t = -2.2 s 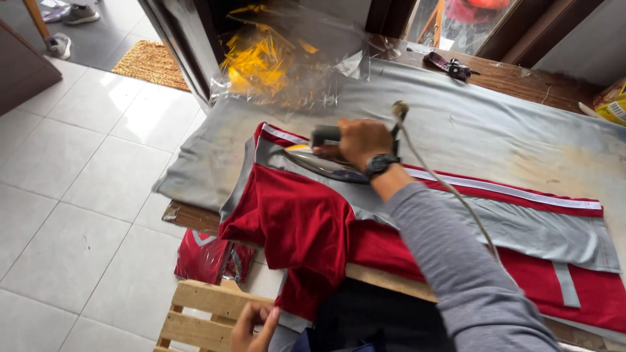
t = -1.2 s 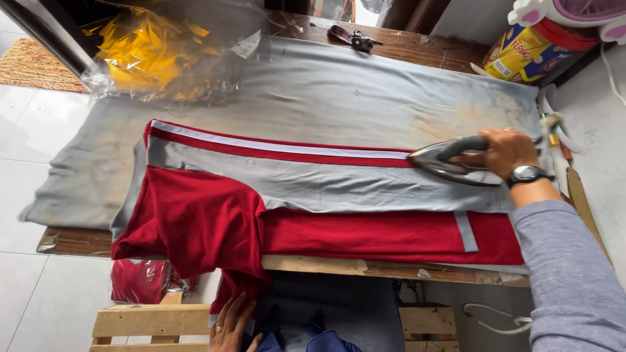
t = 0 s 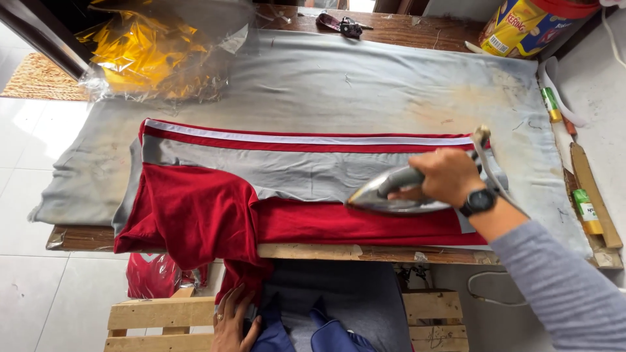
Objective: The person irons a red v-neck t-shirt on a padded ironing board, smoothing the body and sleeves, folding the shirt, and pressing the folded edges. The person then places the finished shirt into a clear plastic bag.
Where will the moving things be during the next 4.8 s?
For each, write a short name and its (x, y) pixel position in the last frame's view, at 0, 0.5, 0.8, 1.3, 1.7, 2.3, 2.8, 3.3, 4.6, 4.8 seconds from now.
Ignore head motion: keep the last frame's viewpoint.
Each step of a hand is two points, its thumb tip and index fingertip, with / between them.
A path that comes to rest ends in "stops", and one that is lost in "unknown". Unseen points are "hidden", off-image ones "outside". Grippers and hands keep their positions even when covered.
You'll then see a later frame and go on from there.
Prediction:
grey electric iron: (401, 193) (380, 189) (359, 179) (320, 182) (309, 192) (442, 168) (454, 176) (364, 173) (437, 175) (468, 179)
red and grey long-sleeved shirt: (308, 194) (308, 194) (308, 194) (314, 195) (313, 199) (320, 192) (323, 198) (324, 199) (316, 199) (316, 199)
left hand: (260, 319)/(253, 292) (256, 319)/(251, 301) (253, 320)/(250, 307) (225, 328)/(231, 320) (201, 348)/(194, 337) (166, 238)/(155, 218) (161, 166)/(148, 174) (144, 172)/(143, 177) (180, 164)/(153, 152) (298, 154)/(300, 135)
right hand: (393, 194)/(427, 173) (371, 183)/(401, 168) (345, 186)/(378, 162) (305, 188)/(343, 168) (294, 201)/(322, 172) (429, 172)/(459, 155) (445, 176)/(478, 159) (348, 176)/(378, 156) (423, 179)/(453, 159) (455, 185)/(486, 170)

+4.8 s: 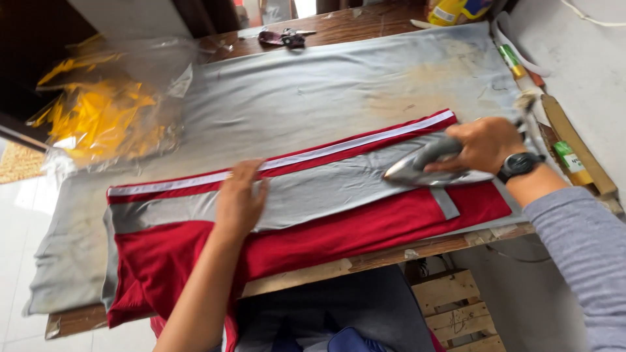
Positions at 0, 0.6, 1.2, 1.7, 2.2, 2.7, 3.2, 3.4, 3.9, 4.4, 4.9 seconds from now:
grey electric iron: (440, 162) (441, 114) (516, 108) stops
red and grey long-sleeved shirt: (298, 217) (298, 217) (298, 217) (309, 211) (311, 210) (310, 209) (305, 207) (306, 207) (307, 206) (302, 211) (302, 211)
left hand: (263, 181)/(260, 161) (325, 180)/(308, 146) (328, 184)/(307, 143) (327, 184)/(308, 146) (327, 184)/(308, 146) (350, 194)/(340, 150) (372, 203)/(380, 172) (373, 201)/(377, 169) (373, 202)/(377, 168) stops
right hand: (428, 172)/(455, 149) (421, 106)/(458, 96) (490, 118)/(495, 124) (481, 148)/(484, 148) (481, 153)/(485, 146) (453, 132)/(460, 128) (441, 112)/(441, 110) (441, 114)/(440, 113) (437, 107)/(451, 112) (421, 142)/(436, 120) (452, 139)/(488, 76)

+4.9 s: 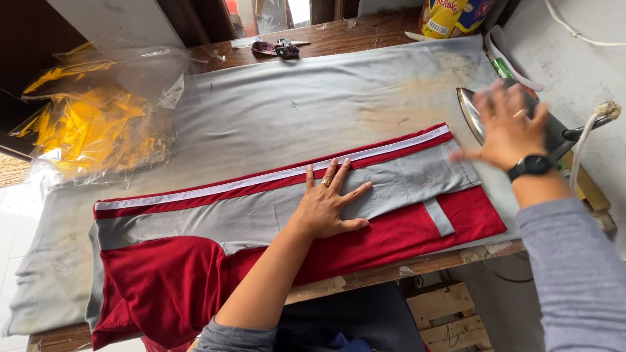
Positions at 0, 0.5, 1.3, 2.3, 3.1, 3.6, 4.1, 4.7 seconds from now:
grey electric iron: (509, 119) (439, 137) (382, 182) (238, 185) (433, 157) (490, 137) stops
left hand: (367, 223)/(371, 183) (357, 227)/(370, 214) (213, 223)/(205, 189) (155, 219)/(141, 194) (159, 225)/(138, 193) (172, 238)/(138, 191) (172, 233)/(138, 201) outside/(144, 351)
right hand: (448, 154)/(484, 91) (406, 137)/(425, 122) (360, 196)/(383, 165) (223, 195)/(235, 161) (412, 161)/(445, 140) (470, 109)/(514, 80) (380, 179)/(393, 142) (264, 276)/(255, 244)

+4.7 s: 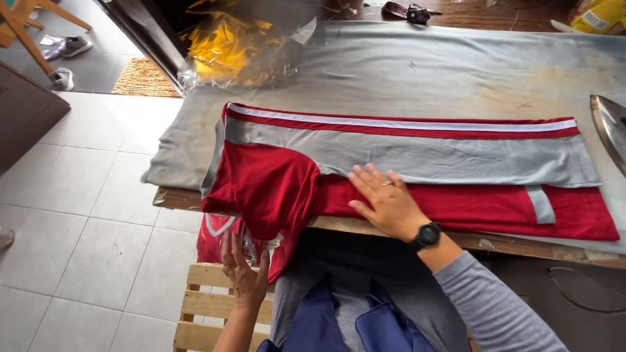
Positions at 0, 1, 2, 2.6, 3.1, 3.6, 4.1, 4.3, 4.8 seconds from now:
red and grey long-sleeved shirt: (396, 178) (389, 178) (388, 186) (387, 177) (389, 176) (396, 178) (386, 169) stops
left hand: (266, 250)/(234, 232) (268, 272)/(271, 267) (342, 213)/(362, 188) (257, 146)/(254, 138) (265, 116)/(259, 118) (269, 113)/(262, 116) (273, 119)/(271, 112) (296, 126)/(280, 113) (278, 125)/(261, 105)
right hand: (350, 203)/(349, 174) (313, 210)/(309, 180) (482, 187)/(471, 168) (503, 172)/(504, 152) (528, 164)/(530, 134) (488, 154)/(486, 132) (319, 173)/(310, 169) (314, 189)/(315, 185) (324, 201)/(325, 197)

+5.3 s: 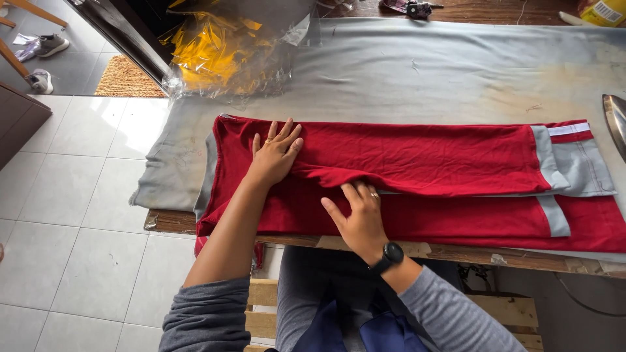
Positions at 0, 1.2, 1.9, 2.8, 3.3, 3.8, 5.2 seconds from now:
grey electric iron: (617, 123) (617, 123) (617, 123) (617, 123) (617, 123) (574, 134) (339, 181)
red and grey long-sleeved shirt: (401, 184) (402, 184) (403, 184) (398, 182) (397, 185) (395, 185) (380, 181)
left hand: (302, 141)/(302, 127) (312, 165)/(303, 129) (344, 216)/(344, 149) (337, 215)/(342, 144) (334, 207)/(325, 142) (330, 212)/(320, 211) (239, 161)/(245, 166)
right hand: (325, 200)/(340, 184) (330, 214)/(328, 201) (392, 217)/(384, 201) (512, 198)/(505, 190) (540, 158)/(595, 101) (556, 112)/(562, 116) (330, 190)/(354, 163)

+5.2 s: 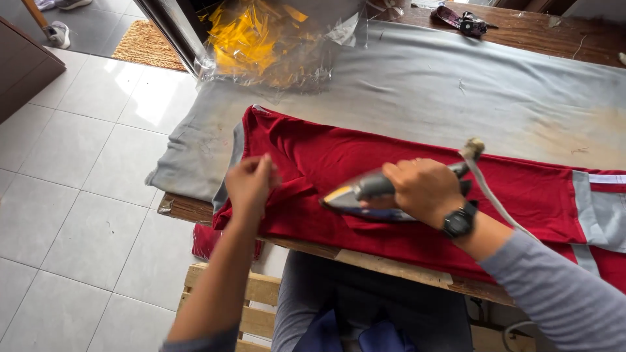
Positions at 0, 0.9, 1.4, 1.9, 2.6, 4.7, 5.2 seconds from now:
grey electric iron: (379, 198) (351, 182) (332, 158) (347, 132) (402, 195) outside hidden
red and grey long-sleeved shirt: (421, 203) (423, 203) (423, 205) (430, 206) stops
left hand: (271, 157)/(275, 163) (263, 118)/(249, 112) (265, 107)/(257, 109) (260, 104)/(251, 110) (263, 99)/(258, 88) (422, 285)/(433, 233) (289, 230)/(275, 192)
right hand: (365, 203)/(395, 180) (338, 188)/(366, 164) (310, 163)/(335, 140) (319, 128)/(349, 119) (384, 203)/(410, 185) (612, 205)/outside (567, 228)/(600, 198)

